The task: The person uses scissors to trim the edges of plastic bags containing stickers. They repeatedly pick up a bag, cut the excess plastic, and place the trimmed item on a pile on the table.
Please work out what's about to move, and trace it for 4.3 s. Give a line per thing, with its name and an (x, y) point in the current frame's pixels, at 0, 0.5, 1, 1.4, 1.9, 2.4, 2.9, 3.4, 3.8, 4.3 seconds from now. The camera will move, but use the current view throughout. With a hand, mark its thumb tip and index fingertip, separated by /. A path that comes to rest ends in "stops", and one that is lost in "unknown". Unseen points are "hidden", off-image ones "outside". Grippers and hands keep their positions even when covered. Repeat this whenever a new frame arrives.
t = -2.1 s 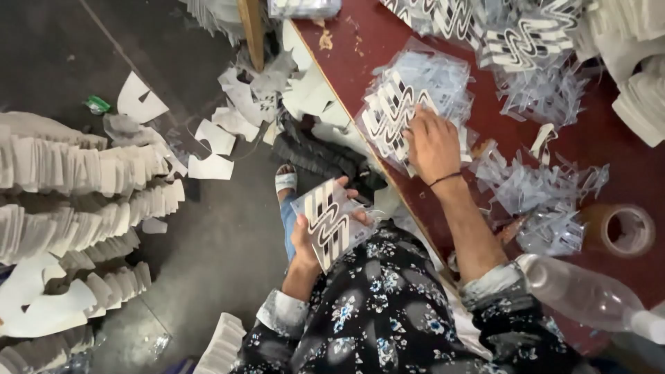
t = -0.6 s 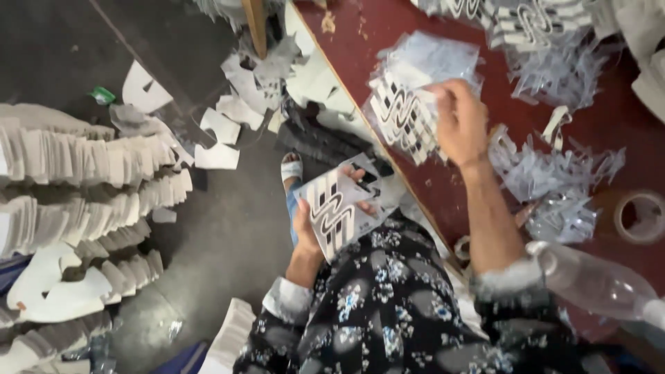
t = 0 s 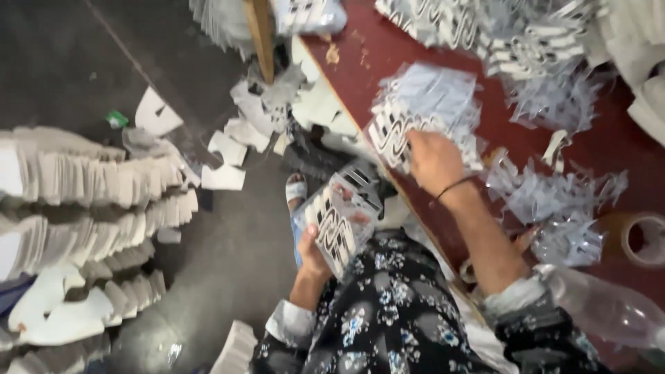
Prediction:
stack of clear plastic sticker sheets: (336, 225) (339, 223) (346, 218) (331, 206) (314, 195) (321, 206) (328, 193) (318, 187) (310, 172) (293, 185)
left hand: (309, 224)/(338, 185) (311, 222)/(347, 191) (320, 216)/(353, 183) (311, 213)/(336, 178) (297, 198)/(342, 162) (301, 210)/(346, 193) (311, 187)/(352, 169) (301, 180)/(338, 165) (304, 180)/(337, 148) (268, 170)/(321, 156)
right hand: (414, 152)/(409, 137) (394, 162)/(405, 133) (531, 145)/(528, 141) (378, 187)/(380, 183) (484, 167)/(483, 164) (327, 217)/(343, 170) (486, 179)/(485, 175) (414, 183)/(421, 160) (456, 209)/(457, 207) (438, 179)/(438, 168)

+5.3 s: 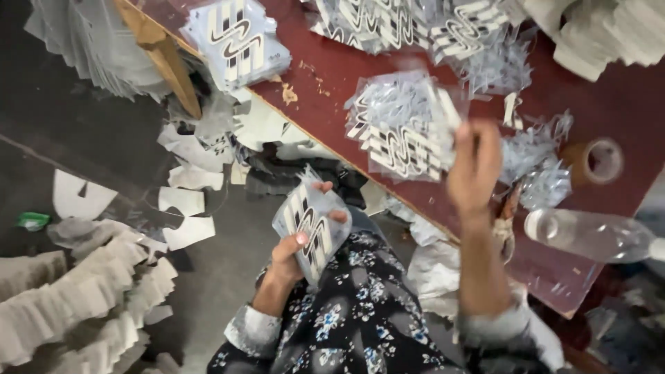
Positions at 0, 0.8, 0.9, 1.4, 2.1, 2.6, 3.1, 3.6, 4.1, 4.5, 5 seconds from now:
stack of clear plastic sticker sheets: (311, 225) (309, 227) (310, 225) (314, 225) (308, 212) (314, 220) (316, 216) (316, 208) (311, 199) (289, 198) (299, 225)
left hand: (299, 231)/(319, 183) (287, 226)/(321, 182) (285, 227)/(323, 184) (285, 217)/(324, 186) (282, 215)/(311, 179) (291, 215)/(317, 176) (297, 221)/(322, 180) (300, 212)/(329, 198) (284, 187)/(315, 173) (256, 198)/(287, 167) (253, 226)/(311, 176)
right hand: (465, 127)/(458, 135) (425, 143)/(422, 143) (428, 133)/(426, 132) (385, 160)/(395, 141) (415, 160)/(413, 128) (435, 148)/(436, 143) (388, 196)/(388, 165) (351, 198)/(348, 175) (358, 206)/(355, 170) (422, 161)/(418, 139) (416, 171)/(416, 156)

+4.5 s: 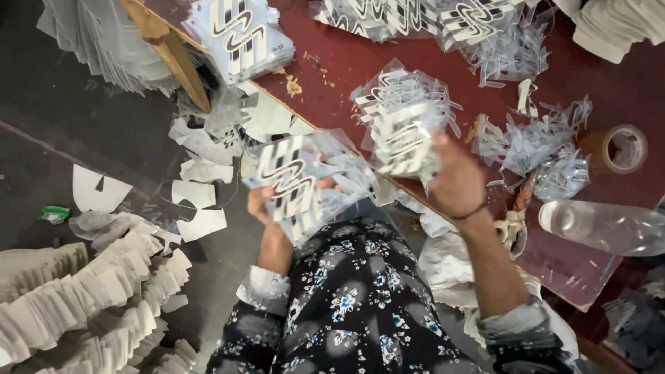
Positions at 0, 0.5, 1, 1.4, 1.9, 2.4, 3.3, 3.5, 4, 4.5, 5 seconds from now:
stack of clear plastic sticker sheets: (301, 187) (309, 210) (324, 209) (355, 230) (483, 202) (444, 210) (435, 213) (443, 208) (457, 220) (496, 245) (534, 272)
scissors with cloth-wrapped handles: (515, 220) (515, 220) (515, 220) (515, 220) hidden hidden (485, 219) (492, 229) (508, 275) (517, 306) (509, 293)
left hand: (269, 187)/(299, 156) (264, 211)/(321, 164) (306, 210)/(341, 192) (350, 250)/(382, 218) (442, 223)/(456, 187) (438, 211)/(450, 185) (432, 208)/(425, 194) (431, 212)/(426, 198) (439, 222)/(445, 208) (454, 260)/(497, 226) (517, 271)/(537, 255)
right hand: (436, 149)/(431, 126) (430, 159)/(430, 143) (355, 227)/(350, 206) (376, 232)/(369, 204) (500, 208)/(506, 209) (438, 222)/(457, 208) (455, 237)/(473, 236) (475, 240)/(460, 244) (470, 314)/(463, 288) outside/(459, 269) (494, 313)/(444, 254)

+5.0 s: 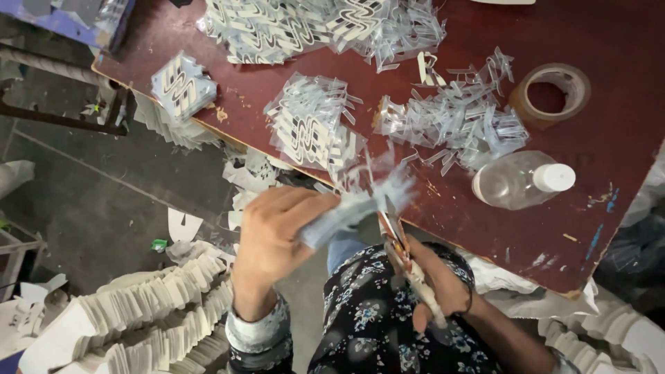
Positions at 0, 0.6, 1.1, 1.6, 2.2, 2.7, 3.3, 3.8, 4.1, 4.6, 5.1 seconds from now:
stack of clear plastic sticker sheets: (345, 215) (353, 227) (359, 230) (365, 230) (332, 184) (330, 186) (341, 214) (355, 177) (375, 181) (369, 186) (379, 192)
scissors with cloth-wrapped handles: (402, 252) (407, 245) (410, 242) (419, 251) (432, 261) (380, 249) (376, 262) (393, 233) (410, 229) (407, 226) (416, 228)
left hand: (334, 217)/(333, 198) (330, 236)/(349, 198) (342, 238)/(357, 202) (336, 232)/(367, 203) (316, 178)/(317, 162) (308, 176)/(306, 157) (305, 206)/(294, 183) (330, 165)/(320, 151) (356, 165)/(347, 153) (357, 173)/(349, 161) (367, 181)/(359, 162)
right hand: (401, 276)/(390, 237) (394, 305)/(390, 227) (390, 290)/(390, 240) (395, 286)/(395, 238) (413, 296)/(400, 265) (370, 317)/(357, 251) (361, 301)/(366, 265) (384, 269)/(388, 224) (394, 267)/(398, 219) (393, 267)/(400, 243) (402, 272)/(402, 236)

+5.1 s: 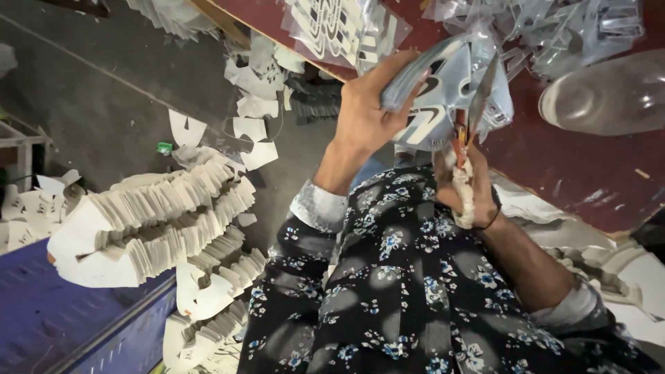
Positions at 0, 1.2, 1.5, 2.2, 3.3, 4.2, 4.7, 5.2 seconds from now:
stack of clear plastic sticker sheets: (434, 96) (454, 90) (448, 102) outside (386, 62) (346, 43) (346, 43) (357, 67)
scissors with cloth-wrapped handles: (462, 148) (472, 144) (467, 160) (450, 184) (438, 138) (431, 152) (426, 137) (429, 131)
left hand: (421, 79)/(414, 51) (422, 95)/(436, 39) (426, 93)/(427, 43) outside (380, 48)/(361, 44) (483, 91)/(504, 41) (482, 9)/outside (381, 90)/(375, 85)
right hand: (440, 197)/(444, 156) (468, 155)/(456, 157) (423, 207)/(438, 178) (451, 247)/(419, 163) (425, 175)/(431, 167) (420, 165)/(430, 148) (417, 167)/(425, 158) (420, 164)/(427, 156)

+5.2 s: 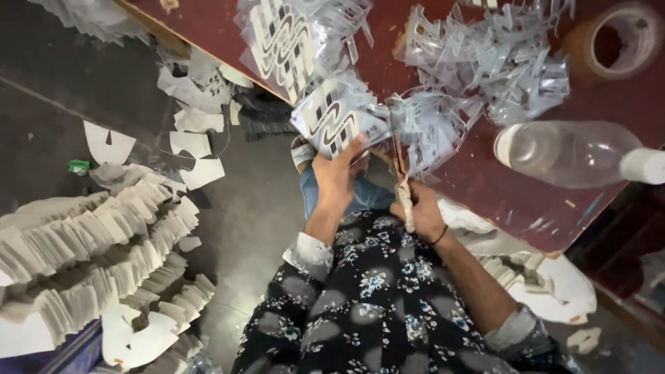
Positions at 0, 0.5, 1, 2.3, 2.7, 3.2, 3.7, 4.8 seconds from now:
stack of clear plastic sticker sheets: (332, 116) (338, 133) (454, 93) (266, 88) (254, 128) (250, 111) (427, 138) outside
scissors with cloth-wrapped handles: (401, 175) (411, 196) (459, 186) (453, 143) (493, 113) (497, 123) (450, 97) (450, 97)
pile of clear plastic offcuts: (488, 64) (488, 64) (488, 64) (526, 75) (560, 34) (481, 28) stops
left hand: (359, 143)/(351, 134) (365, 166)/(353, 147) (446, 149)/(438, 102) (306, 128)/(277, 91) (282, 156)/(260, 126) (269, 146)/(259, 115) (390, 158)/(387, 125) (188, 6)/(181, 27)
right hand: (393, 207)/(398, 198) (393, 243)/(403, 175) (414, 217)/(421, 191) (436, 165)/(461, 153) (470, 139)/(500, 134) (489, 152)/(515, 135) (429, 151)/(454, 132) (402, 162)/(409, 155)

